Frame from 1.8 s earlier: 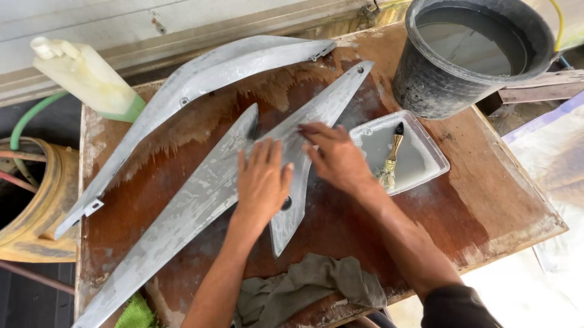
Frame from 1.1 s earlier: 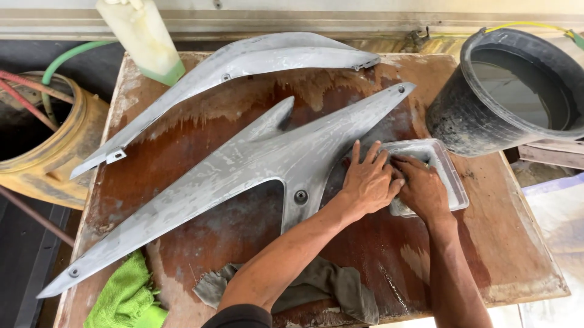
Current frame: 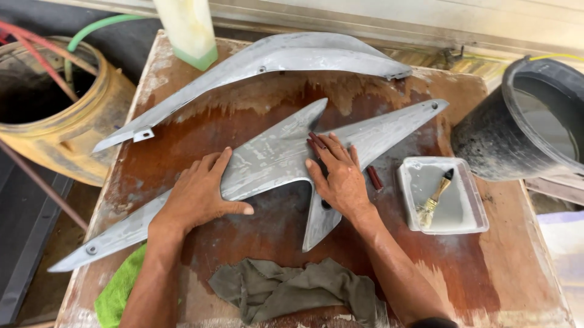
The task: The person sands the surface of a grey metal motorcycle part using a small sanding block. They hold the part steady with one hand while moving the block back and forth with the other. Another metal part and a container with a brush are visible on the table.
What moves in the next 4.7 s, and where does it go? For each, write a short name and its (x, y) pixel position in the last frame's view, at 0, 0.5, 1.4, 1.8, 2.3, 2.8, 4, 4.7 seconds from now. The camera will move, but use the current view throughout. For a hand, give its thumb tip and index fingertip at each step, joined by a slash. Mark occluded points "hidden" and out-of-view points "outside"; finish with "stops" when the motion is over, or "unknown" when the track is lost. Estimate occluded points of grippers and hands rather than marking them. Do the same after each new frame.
grey forked motorcycle panel: (269, 162) (270, 155) (298, 161) stops
small dark red sanding block: (317, 142) (320, 135) (330, 134) (318, 136) (326, 135) (313, 140) (300, 141) (310, 127)
left hand: (256, 211)/(227, 152) (256, 193)/(232, 145) (278, 153)/(273, 142) stops
right hand: (307, 161)/(311, 143) (312, 154)/(311, 137) (327, 145)/(326, 133) (317, 150)/(313, 138) (326, 146)/(322, 136) (311, 154)/(306, 146) (302, 153)/(298, 153) (305, 147)/(302, 146)

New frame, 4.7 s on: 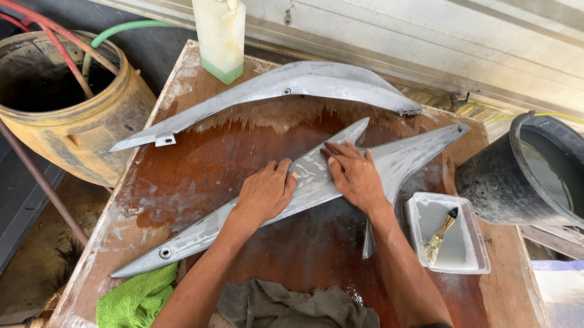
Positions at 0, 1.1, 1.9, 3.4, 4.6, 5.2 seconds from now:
small dark red sanding block: (328, 151) (324, 148) (323, 164) (322, 170) (316, 163) (296, 171)
left hand: (291, 176)/(286, 164) (291, 175)/(286, 163) (291, 171)/(288, 163) (283, 153)/(286, 172) stops
right hand: (322, 170)/(318, 168) (322, 159)/(318, 157) (323, 174)/(318, 170) (322, 180)/(318, 171) (316, 174)/(312, 168) (300, 180)/(296, 181)

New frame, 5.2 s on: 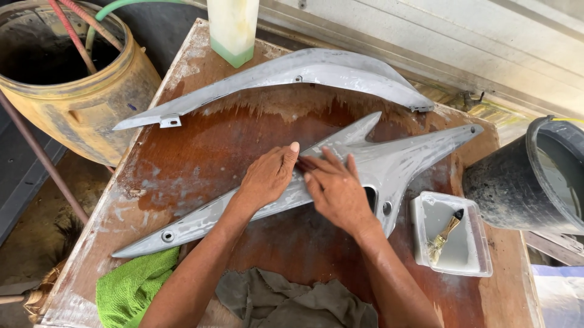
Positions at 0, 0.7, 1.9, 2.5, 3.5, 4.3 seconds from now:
small dark red sanding block: (304, 165) (311, 155) (346, 150) (317, 166) (291, 180) (286, 175)
left hand: (293, 147)/(295, 161) (293, 147)/(295, 165) (295, 150)/(294, 166) (287, 142)/(295, 158) (271, 132)/(291, 149) (271, 131)/(291, 149)
right hand: (307, 175)/(303, 175) (313, 166)/(307, 166) (347, 157)/(341, 152) (317, 178)/(311, 168) (292, 192)/(286, 182) (287, 189)/(281, 180)

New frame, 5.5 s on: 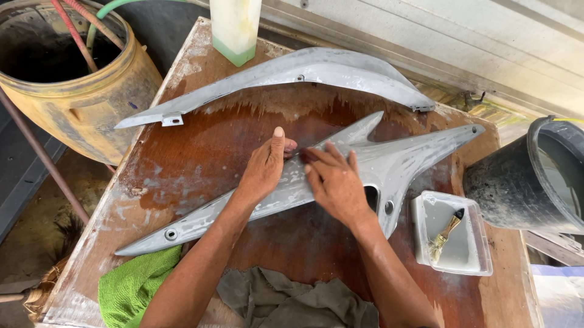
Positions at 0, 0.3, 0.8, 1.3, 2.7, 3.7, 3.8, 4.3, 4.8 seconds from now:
grey forked motorcycle panel: (309, 176) (310, 176) (311, 174) (311, 174) (333, 168) stops
small dark red sanding block: (308, 156) (333, 147) (342, 155) (334, 161) (389, 152) (351, 162) (348, 163) (356, 161) (345, 168)
left hand: (278, 130)/(295, 148) (287, 136)/(297, 149) (313, 174)/(317, 154) (320, 182)/(319, 170) (324, 185)/(324, 165) (324, 181)/(327, 169) (324, 180)/(326, 169) (324, 178)/(324, 168) (315, 163)/(313, 166)
right hand: (306, 167)/(303, 165) (334, 154)/(331, 150) (342, 164)/(335, 159) (337, 172)/(330, 166) (390, 160)/(384, 158) (351, 172)/(345, 168) (349, 174)/(345, 169) (355, 172)/(351, 167) (343, 180)/(341, 172)

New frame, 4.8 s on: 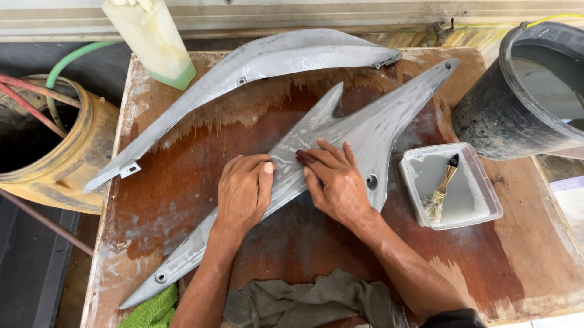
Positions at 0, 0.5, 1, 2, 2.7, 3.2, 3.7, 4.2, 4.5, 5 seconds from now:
small dark red sanding block: (304, 158) (287, 171) (284, 174) (319, 140) (304, 144) (315, 130) (312, 132) (303, 139) (313, 134) (326, 130)
left hand: (269, 166)/(275, 166) (260, 163)/(271, 162) (261, 162)/(272, 162) (286, 187)/(288, 169) (288, 192)/(290, 168) stops
right hand: (305, 171)/(302, 163) (289, 183)/(287, 179) (288, 185)/(284, 180) (321, 148)/(317, 144) (307, 154)/(301, 151) (317, 138)/(314, 135) (314, 143)/(311, 141) (305, 151)/(300, 147) (315, 143)/(311, 139) (327, 140)/(323, 135)

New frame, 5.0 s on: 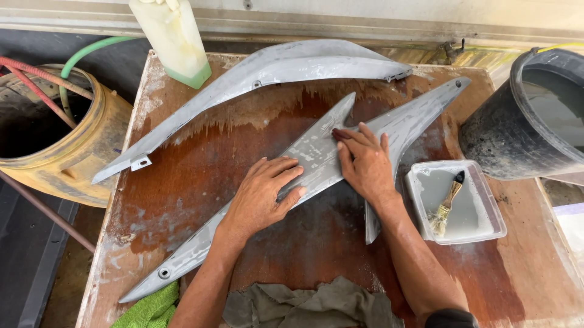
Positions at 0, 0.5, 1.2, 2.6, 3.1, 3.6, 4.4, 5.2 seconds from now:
small dark red sanding block: (339, 135) (337, 137) (353, 131) (334, 148) (355, 135) (364, 131) (355, 135) (348, 139)
right hand: (339, 145)/(335, 139) (337, 148)/(334, 146) (357, 138)/(353, 136) (335, 158)/(329, 156) (356, 147)/(350, 140) (364, 140)/(358, 134) (356, 144)/(352, 139) (349, 150)/(345, 146)

